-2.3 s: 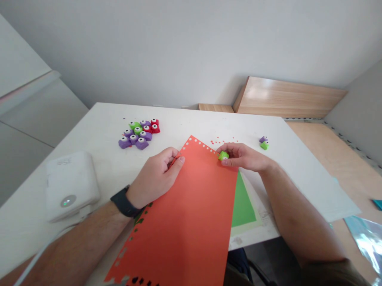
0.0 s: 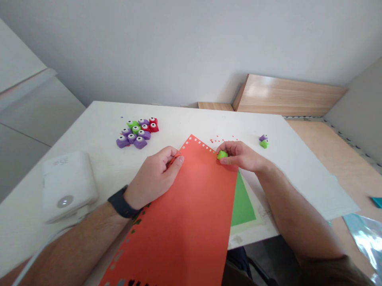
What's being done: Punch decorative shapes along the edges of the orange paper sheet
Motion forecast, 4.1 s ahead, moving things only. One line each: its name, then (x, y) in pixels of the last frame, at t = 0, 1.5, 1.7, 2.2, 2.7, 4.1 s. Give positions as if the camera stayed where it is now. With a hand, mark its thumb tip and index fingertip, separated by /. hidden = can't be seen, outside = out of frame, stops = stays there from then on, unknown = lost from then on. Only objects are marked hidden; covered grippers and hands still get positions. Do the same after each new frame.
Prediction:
green craft punch: (222, 155) (237, 135) (239, 132) (237, 132) (237, 133) (241, 132)
right hand: (219, 163)/(217, 156) (232, 138)/(233, 132) (235, 136)/(236, 128) (236, 137)/(236, 126) (233, 138)/(235, 130) (239, 138)/(241, 129)

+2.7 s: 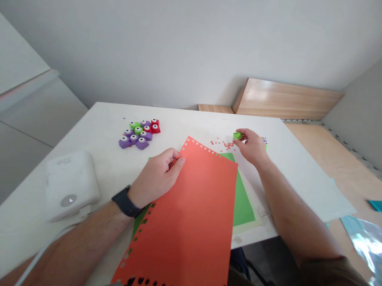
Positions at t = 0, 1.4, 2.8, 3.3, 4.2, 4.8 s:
orange paper sheet: (188, 213) (187, 214) (191, 220) (194, 223) (192, 222) (194, 219)
green craft punch: (238, 136) (241, 135) (241, 143) (243, 150) (249, 147) (251, 147)
left hand: (185, 159)/(180, 166) (185, 160)/(180, 166) (185, 168)/(176, 175) (186, 171)/(178, 178) (185, 168)/(177, 176) (181, 165)/(177, 172)
right hand: (234, 141)/(235, 133) (239, 140)/(241, 131) (244, 139)/(244, 145) (245, 142)/(245, 147) (250, 139)/(253, 140) (211, 138)/(212, 134)

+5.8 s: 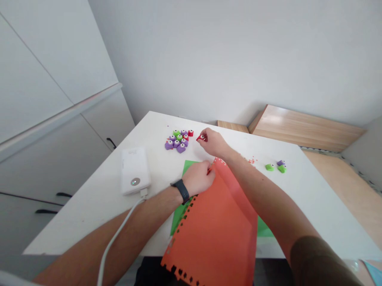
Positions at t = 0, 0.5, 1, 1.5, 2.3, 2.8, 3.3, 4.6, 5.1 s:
orange paper sheet: (220, 219) (223, 217) (225, 211) stops
red craft punch: (201, 139) (245, 156) (253, 160) (251, 161) (250, 163) (250, 167) stops
left hand: (213, 170)/(210, 176) (215, 169)/(211, 174) (219, 165)/(213, 171) stops
right hand: (201, 140)/(202, 137) (245, 156)/(248, 154) (254, 162)/(250, 157) (253, 160)/(248, 158) (254, 164)/(247, 161) (252, 168)/(245, 163) (252, 169)/(245, 165) (249, 171)/(245, 170) (248, 171)/(245, 169)

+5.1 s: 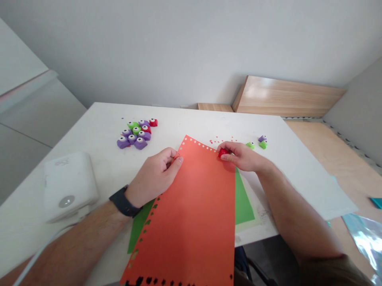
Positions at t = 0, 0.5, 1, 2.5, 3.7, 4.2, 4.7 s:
right hand: (221, 157)/(218, 156) (221, 158)/(218, 157) (221, 157)/(218, 155) (221, 158)/(218, 155) (221, 156)/(231, 152) (219, 156)/(228, 153) (219, 156)/(228, 154)

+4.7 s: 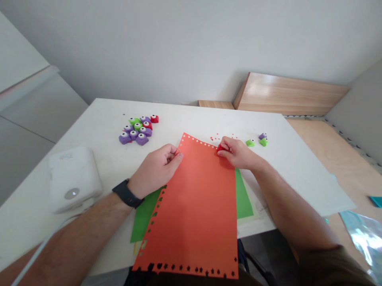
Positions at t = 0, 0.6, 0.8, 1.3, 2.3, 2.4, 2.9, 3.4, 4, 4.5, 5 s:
right hand: (219, 153)/(228, 150) (220, 156)/(215, 153) (220, 157)/(215, 154) (221, 157)/(217, 154) (220, 157)/(216, 154) (220, 157)/(216, 154) (220, 157)/(216, 155) (222, 156)/(217, 152) (223, 147)/(219, 148) stops

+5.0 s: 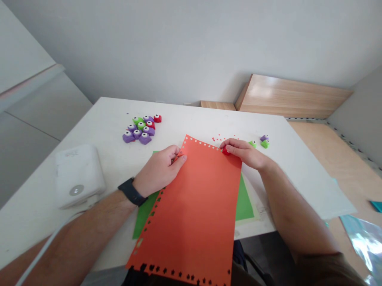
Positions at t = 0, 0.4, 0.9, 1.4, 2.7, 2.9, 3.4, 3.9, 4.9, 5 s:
right hand: (225, 148)/(221, 150) (225, 147)/(221, 150) (224, 148)/(220, 150) (224, 148)/(220, 149) (225, 155)/(220, 147) (225, 156)/(221, 150) (226, 155)/(221, 147) (226, 154)/(220, 147) (226, 151)/(222, 146) (226, 151)/(222, 146)

